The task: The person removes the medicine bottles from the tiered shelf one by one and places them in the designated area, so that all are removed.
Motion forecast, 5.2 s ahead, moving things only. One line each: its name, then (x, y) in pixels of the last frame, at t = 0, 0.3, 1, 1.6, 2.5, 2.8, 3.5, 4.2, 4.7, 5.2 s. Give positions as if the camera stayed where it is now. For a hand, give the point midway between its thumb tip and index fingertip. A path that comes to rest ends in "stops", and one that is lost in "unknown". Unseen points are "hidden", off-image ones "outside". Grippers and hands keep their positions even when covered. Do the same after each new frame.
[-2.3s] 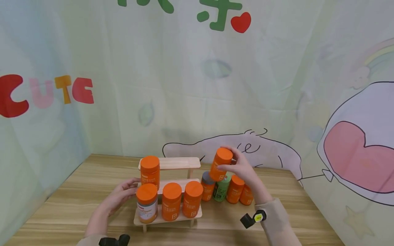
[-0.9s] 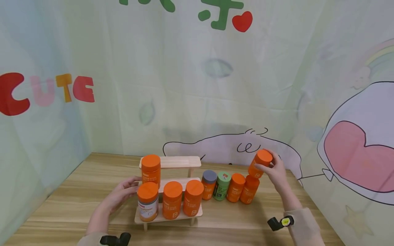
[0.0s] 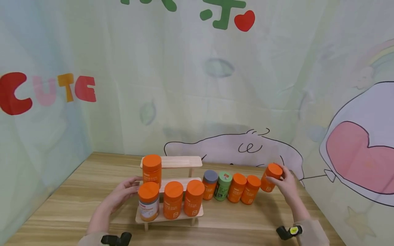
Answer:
orange medicine bottle: (271, 178) (270, 183) (267, 191) stops
right hand: (262, 168) (261, 174) (259, 182) (256, 182) (258, 177) (257, 166) (223, 143) (173, 144) (150, 153) (143, 160)

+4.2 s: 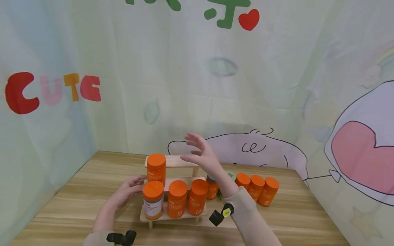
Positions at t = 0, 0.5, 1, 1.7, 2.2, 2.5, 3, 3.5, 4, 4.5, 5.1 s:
orange medicine bottle: (156, 169) (156, 169) (156, 169) (158, 168) (167, 165) (179, 158) (209, 156) (224, 174) (220, 189) (217, 199) (216, 199)
right hand: (178, 144) (155, 152) (148, 159) (148, 162) (158, 157) (172, 150) (201, 149) (214, 164) (210, 181) (207, 191) (207, 192)

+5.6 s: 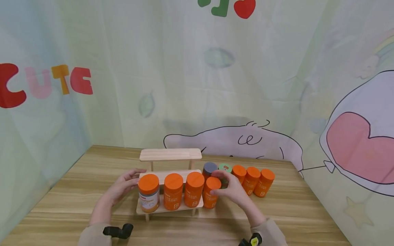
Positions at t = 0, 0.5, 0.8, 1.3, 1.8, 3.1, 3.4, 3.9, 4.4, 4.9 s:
orange medicine bottle: (194, 189) (194, 189) (194, 189) (195, 190) (195, 189) (236, 174) (233, 182) (228, 192) stops
right hand: (203, 180) (199, 173) (191, 175) (185, 180) (185, 179) (226, 164) (224, 173) (219, 184) (218, 184) (220, 179)

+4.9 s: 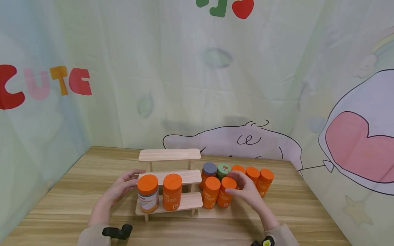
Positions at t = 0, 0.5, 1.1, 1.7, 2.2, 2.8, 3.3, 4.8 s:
orange medicine bottle: (172, 192) (172, 192) (172, 192) (172, 192) (172, 192) (175, 192) (187, 186) (247, 169)
right hand: (219, 179) (212, 166) (185, 170) (168, 179) (163, 182) (166, 181) (178, 175) (240, 159)

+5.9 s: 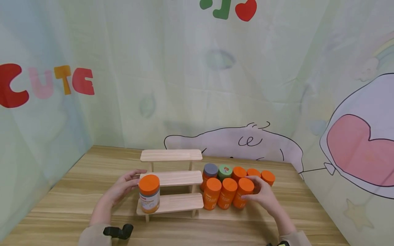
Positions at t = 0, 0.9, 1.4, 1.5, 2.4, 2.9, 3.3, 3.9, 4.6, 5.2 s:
right hand: (235, 185) (234, 186) (232, 169) (229, 166) (187, 158) (167, 162) (156, 171) (145, 182) (142, 185) (142, 185)

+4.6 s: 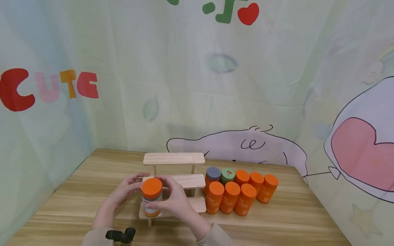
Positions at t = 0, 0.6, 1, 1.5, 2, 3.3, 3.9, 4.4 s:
white-labeled bottle with orange lid: (152, 197) (152, 197) (160, 197) (180, 188) (205, 176) (262, 170) (271, 179) (269, 187)
right hand: (145, 188) (145, 188) (151, 187) (172, 179) (197, 169) (254, 163) (263, 172) (261, 180)

